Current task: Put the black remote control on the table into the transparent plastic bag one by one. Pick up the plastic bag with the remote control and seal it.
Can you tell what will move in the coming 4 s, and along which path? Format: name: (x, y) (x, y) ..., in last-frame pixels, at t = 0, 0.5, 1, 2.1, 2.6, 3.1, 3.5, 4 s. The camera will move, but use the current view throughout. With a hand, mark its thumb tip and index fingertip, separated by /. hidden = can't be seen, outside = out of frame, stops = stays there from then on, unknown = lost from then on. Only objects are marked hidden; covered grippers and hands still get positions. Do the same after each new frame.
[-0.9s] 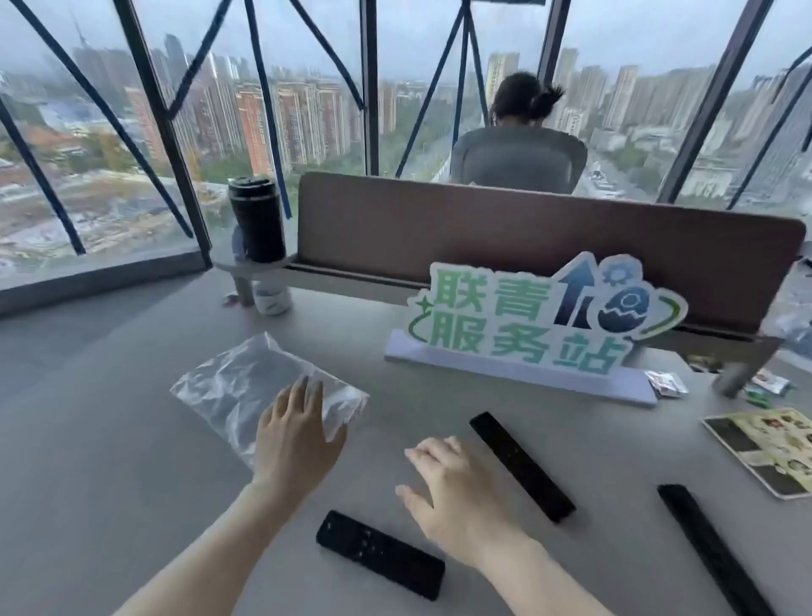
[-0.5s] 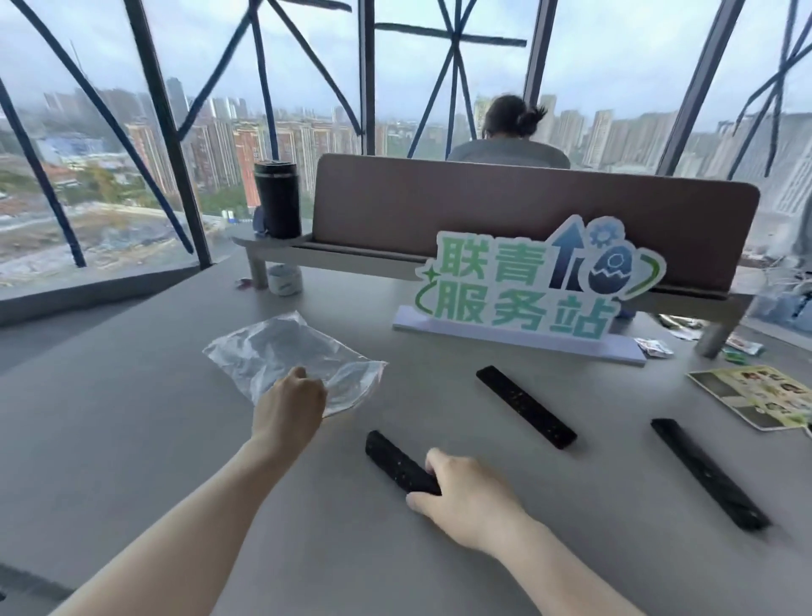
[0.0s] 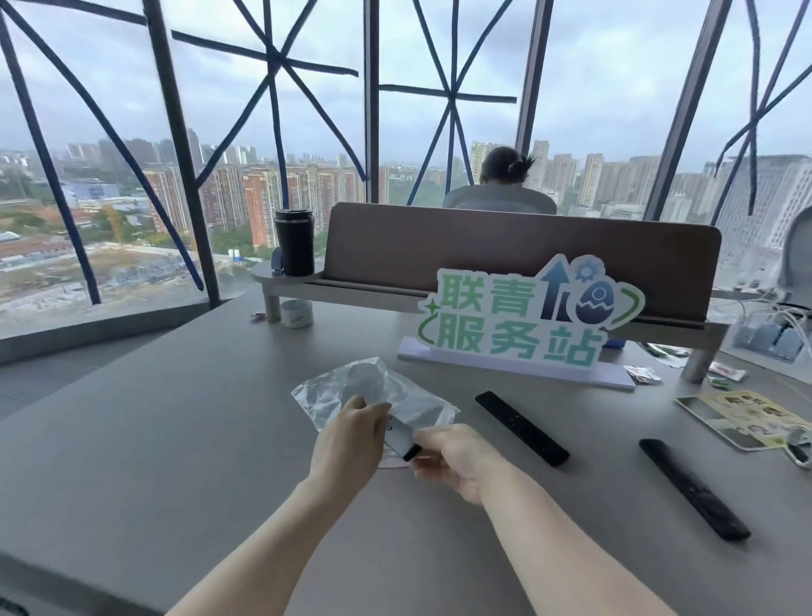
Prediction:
transparent plastic zip bag: (370, 406) (381, 414) (412, 414) (415, 435) (408, 439) (413, 438) (493, 398) (567, 432)
short black remote control: (388, 431) (398, 426) (398, 426) (398, 426) (398, 426) (419, 431) (441, 436) (496, 494)
slim black remote control: (521, 428) (520, 423) (562, 464) (455, 436) hidden hidden hidden hidden
long black remote control: (693, 489) (693, 489) (693, 489) (608, 476) hidden hidden hidden hidden
left hand: (381, 413)/(390, 416) (396, 424)/(413, 415) (479, 388)/(482, 400) (458, 432)/(457, 437) (430, 428)/(434, 440) (372, 466)/(398, 454) (429, 300)/(424, 298) (466, 330)/(464, 333)
right hand: (414, 442)/(407, 449) (541, 442)/(551, 445) (600, 472)/(593, 498) (639, 489)/(656, 509) (511, 463)/(505, 465) (507, 435)/(488, 435) (588, 299)/(565, 305) (684, 315)/(653, 325)

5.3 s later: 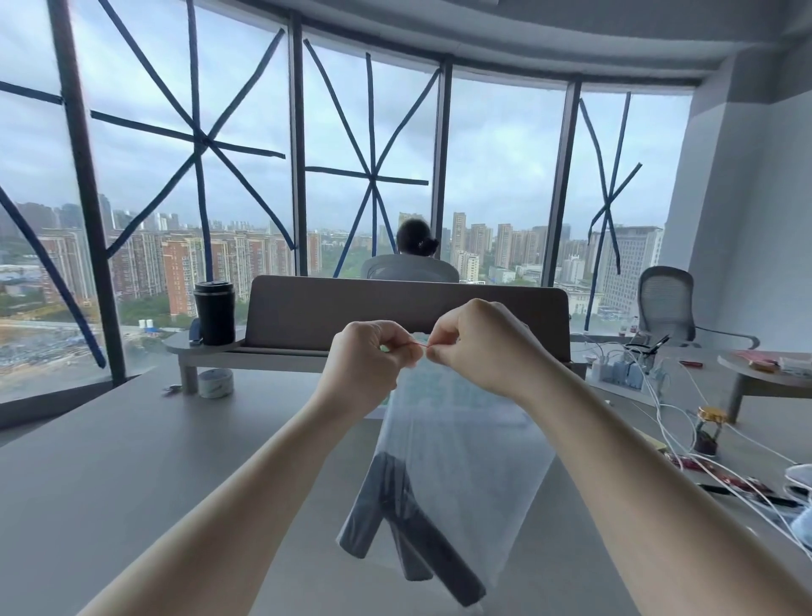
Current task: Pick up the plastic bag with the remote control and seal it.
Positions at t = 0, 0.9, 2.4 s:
transparent plastic zip bag: (450, 470) (384, 431) (241, 414)
short black remote control: (365, 511) (310, 488) hidden
left hand: (417, 348)/(417, 356) (330, 331)/(337, 335) (185, 408)/(189, 410)
right hand: (425, 349)/(432, 362) (456, 357)/(462, 373) (279, 422)/(289, 429)

